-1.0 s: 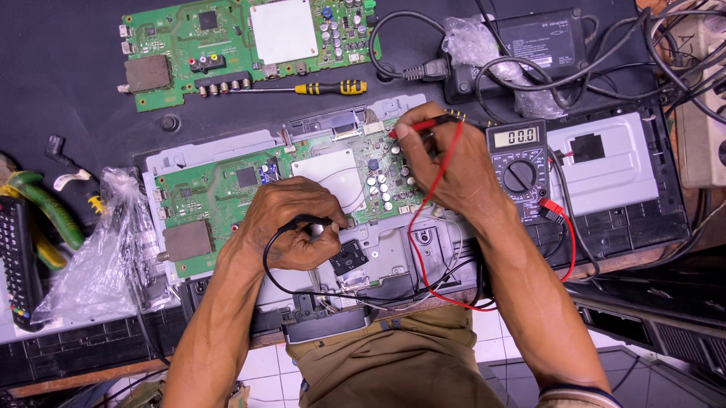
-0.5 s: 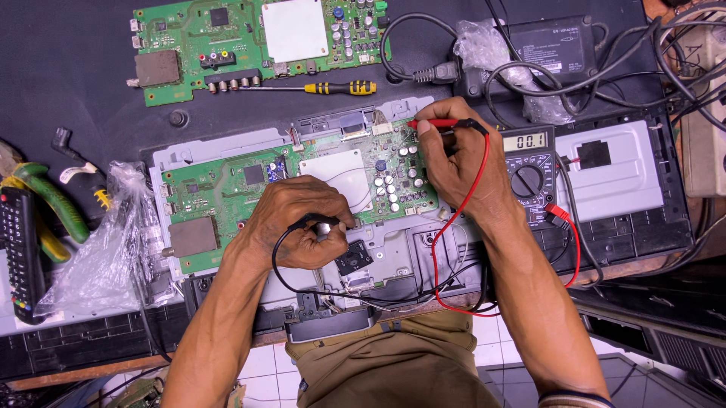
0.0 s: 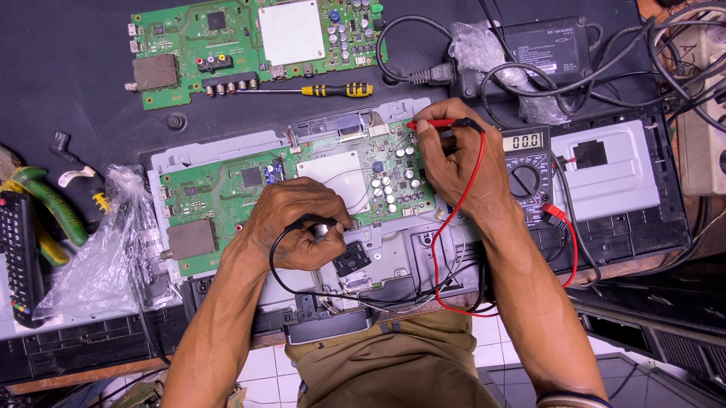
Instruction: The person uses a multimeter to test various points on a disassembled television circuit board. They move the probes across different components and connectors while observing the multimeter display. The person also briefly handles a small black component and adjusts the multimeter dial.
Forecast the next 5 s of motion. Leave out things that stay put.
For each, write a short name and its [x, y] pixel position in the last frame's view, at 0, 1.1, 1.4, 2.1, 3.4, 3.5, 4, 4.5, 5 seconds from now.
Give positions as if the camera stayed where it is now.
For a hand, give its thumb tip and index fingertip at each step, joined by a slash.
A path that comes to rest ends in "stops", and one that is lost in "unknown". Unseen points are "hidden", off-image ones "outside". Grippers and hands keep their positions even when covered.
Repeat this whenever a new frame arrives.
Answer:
red multimeter probe: [441, 124] [431, 142] [430, 140] [431, 137] [430, 136] [431, 137] [430, 147] [424, 152] [421, 152]
right hand: [423, 124]/[416, 121] [405, 138]/[405, 138] [407, 139]/[409, 137] [408, 136]/[405, 134] [410, 136]/[408, 135] [408, 137]/[408, 134] [407, 149]/[409, 150] [400, 158]/[402, 156] [398, 161]/[399, 157]

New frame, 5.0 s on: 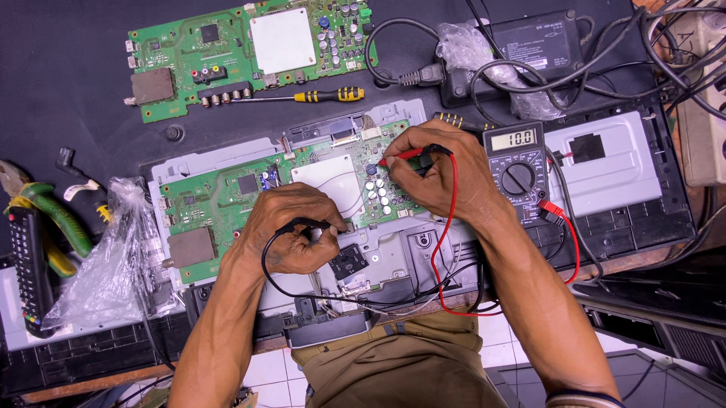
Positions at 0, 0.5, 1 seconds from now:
red multimeter probe: [411, 154] [410, 154] [442, 133]
right hand: [388, 163]/[389, 159] [391, 162]/[389, 158] [418, 138]/[411, 130]

